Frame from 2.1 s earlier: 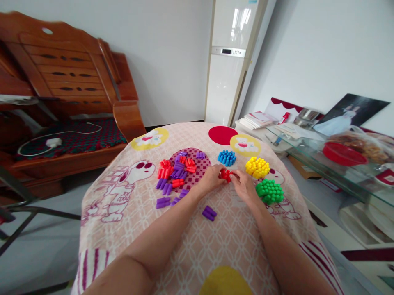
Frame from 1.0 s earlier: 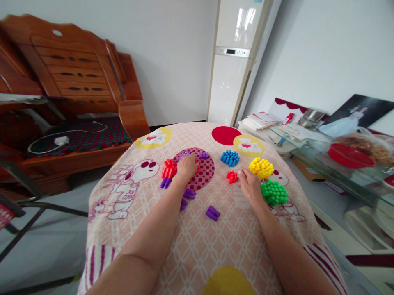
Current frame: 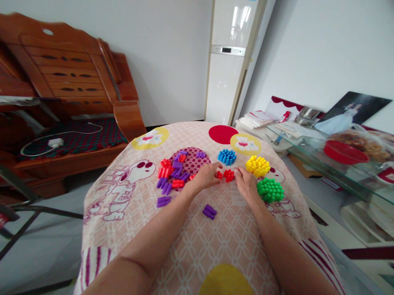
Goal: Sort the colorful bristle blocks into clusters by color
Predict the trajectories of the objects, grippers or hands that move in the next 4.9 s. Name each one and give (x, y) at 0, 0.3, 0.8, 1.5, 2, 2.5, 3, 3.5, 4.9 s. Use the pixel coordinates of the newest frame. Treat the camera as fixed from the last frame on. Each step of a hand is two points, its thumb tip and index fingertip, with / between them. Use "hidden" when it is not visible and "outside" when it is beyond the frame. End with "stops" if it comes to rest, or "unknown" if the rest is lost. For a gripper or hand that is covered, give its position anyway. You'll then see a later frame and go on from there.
red bristle block: (166, 163) (166, 163) (166, 163) (165, 161) (211, 173) (217, 176) (219, 174) (219, 176) hidden
red bristle block: (162, 172) (162, 172) (162, 172) (162, 172) (162, 172) (162, 172) (162, 172) (162, 172) (217, 173)
left hand: (218, 180)/(222, 172) (220, 180)/(220, 176) (226, 181)/(225, 174) (167, 163)/(165, 159) (210, 174)/(211, 174) (211, 175)/(218, 174) (216, 179)/(221, 172) (211, 174)/(215, 167) (219, 170)/(221, 172)
right hand: (236, 170)/(232, 174) (236, 170)/(233, 174) (235, 170)/(232, 173) (236, 170)/(232, 174) (236, 170)/(233, 174) (235, 170)/(232, 175) (235, 170)/(233, 175) (235, 170)/(232, 174) (226, 176)/(222, 174)

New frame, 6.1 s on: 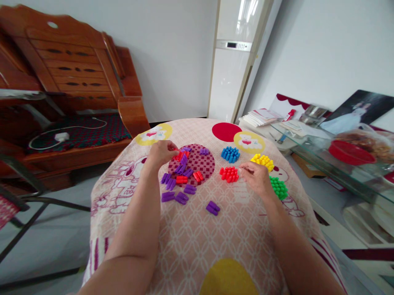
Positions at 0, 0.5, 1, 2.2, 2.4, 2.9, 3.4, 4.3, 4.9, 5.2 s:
red bristle block: (198, 176) (198, 176) (198, 176) (198, 176) (198, 176) (198, 176) (199, 176) (200, 176) (201, 165) (222, 171)
red bristle block: (179, 155) (227, 165) (228, 159) hidden hidden hidden hidden hidden hidden hidden
red bristle block: (186, 155) (186, 155) (186, 155) (187, 154) (187, 154) (211, 163) (219, 173) stops
left hand: (178, 154)/(178, 153) (227, 163)/(225, 164) (225, 159)/(225, 161) (185, 156)/(187, 153) (184, 155)/(186, 153) (209, 161)/(213, 162) (215, 175)/(219, 173) (197, 181)/(201, 175) (198, 162)/(203, 164) (217, 173)/(223, 176)
right hand: (240, 170)/(238, 170) (230, 171)/(226, 169) (240, 165)/(237, 159) (241, 166)/(239, 160) (241, 166)/(239, 160) (242, 165)/(239, 161) (242, 165)/(239, 162) (244, 165)/(240, 162) stops

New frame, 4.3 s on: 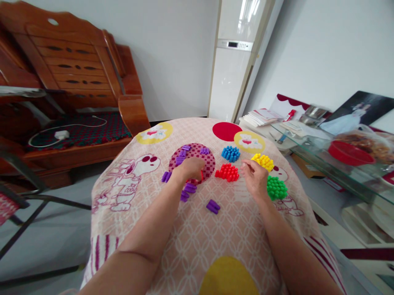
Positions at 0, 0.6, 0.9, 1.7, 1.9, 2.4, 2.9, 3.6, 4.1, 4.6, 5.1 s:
red bristle block: (201, 175) (201, 164) (222, 170) hidden hidden hidden hidden hidden hidden hidden hidden
red bristle block: (184, 178) (184, 178) (184, 178) (184, 178) (184, 181) (198, 174) (221, 165) hidden hidden hidden hidden
purple bristle block: (204, 151) (204, 151) (204, 151) (204, 151) (204, 151) (204, 151) (204, 151) (204, 151) (199, 155) (194, 182) (222, 193)
left hand: (198, 180)/(201, 174) (198, 161)/(204, 163) (217, 172)/(223, 175) (192, 170)/(194, 172) (184, 177)/(186, 175) (192, 173)/(196, 172) (217, 165)/(221, 162) (205, 147)/(201, 140) (202, 161)/(199, 156) (194, 187)/(197, 179) (222, 198)/(226, 190)
right hand: (244, 164)/(240, 162) (245, 164)/(241, 161) (245, 164)/(241, 161) (246, 164)/(241, 162) (248, 163)/(243, 161) (250, 162)/(245, 160) (250, 162)/(245, 161) (248, 163)/(244, 160) (245, 165)/(239, 163) (229, 187)/(224, 190) (228, 192)/(224, 192)

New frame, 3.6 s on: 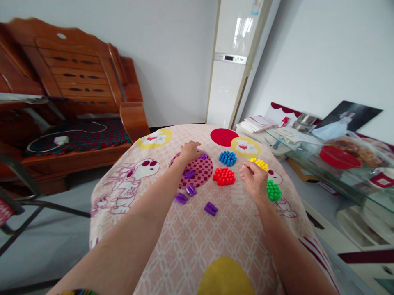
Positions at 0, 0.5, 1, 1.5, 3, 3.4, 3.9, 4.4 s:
purple bristle block: (203, 156) (198, 160) (193, 185) (219, 195) (235, 197) stops
purple bristle block: hidden hidden hidden (185, 185) (210, 187) (224, 197) (230, 198) (230, 198)
left hand: (203, 152)/(200, 146) (200, 166)/(198, 160) (193, 191)/(195, 183) (219, 201)/(223, 193) (214, 180)/(214, 175) (228, 188)/(226, 195) (230, 192)/(231, 196) (191, 170)/(193, 167)
right hand: (243, 167)/(240, 164) (240, 168)/(236, 167) (226, 190)/(221, 193) (226, 195)/(221, 195) (240, 188)/(242, 196) (239, 189)/(242, 196) (238, 188)/(236, 194) (238, 188)/(236, 194)

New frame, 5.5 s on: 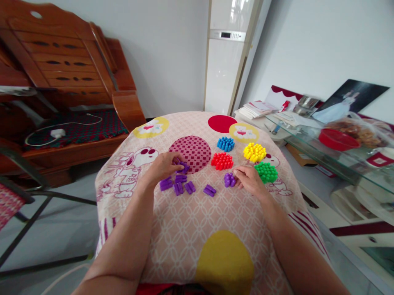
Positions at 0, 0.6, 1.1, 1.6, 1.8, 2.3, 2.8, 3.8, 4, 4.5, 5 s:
purple bristle block: (210, 190) (210, 190) (210, 190) (210, 189) (210, 188) (222, 177) (224, 180) hidden hidden hidden hidden
purple bristle block: (175, 160) (226, 173) (235, 172) (236, 175) (237, 176) hidden hidden hidden hidden hidden hidden
purple bristle block: (176, 166) (176, 166) (176, 166) (176, 166) (176, 166) (176, 166) (192, 165) (212, 163) (226, 168) (226, 172) hidden
left hand: (184, 167)/(184, 164) (225, 176)/(226, 173) (215, 180)/(217, 180) (209, 194)/(215, 191) (209, 192)/(215, 190) (221, 182)/(223, 176) (199, 164)/(200, 158) (208, 165)/(212, 163) (223, 171)/(226, 169) (218, 169)/(223, 169) (183, 170)/(187, 167)
right hand: (234, 172)/(232, 177) (227, 178)/(226, 172) (236, 172)/(240, 175) (237, 168)/(240, 178) stops

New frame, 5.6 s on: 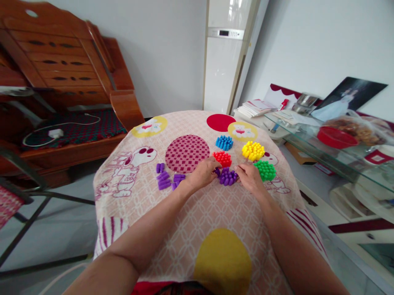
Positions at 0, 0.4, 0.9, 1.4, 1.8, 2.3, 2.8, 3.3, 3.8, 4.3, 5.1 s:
purple bristle block: (179, 177) (179, 177) (181, 174) (216, 175) (218, 177) hidden hidden hidden hidden hidden hidden
purple bristle block: (163, 176) (163, 176) (163, 176) (163, 176) (163, 176) (165, 172) (212, 188) (210, 179) (220, 183) (220, 184) hidden
purple bristle block: (186, 186) (186, 186) (186, 186) (186, 186) (186, 186) (186, 186) (186, 186) (186, 186) (186, 186) (186, 186) (226, 176)
left hand: (215, 173)/(222, 171) (209, 170)/(217, 165) (182, 176)/(185, 174) (215, 181)/(217, 174) (204, 176)/(207, 167) (162, 173)/(170, 170) (208, 185)/(212, 185) (207, 182)/(210, 181) (215, 187)/(220, 184) (187, 183)/(190, 178) (221, 182)/(226, 183)

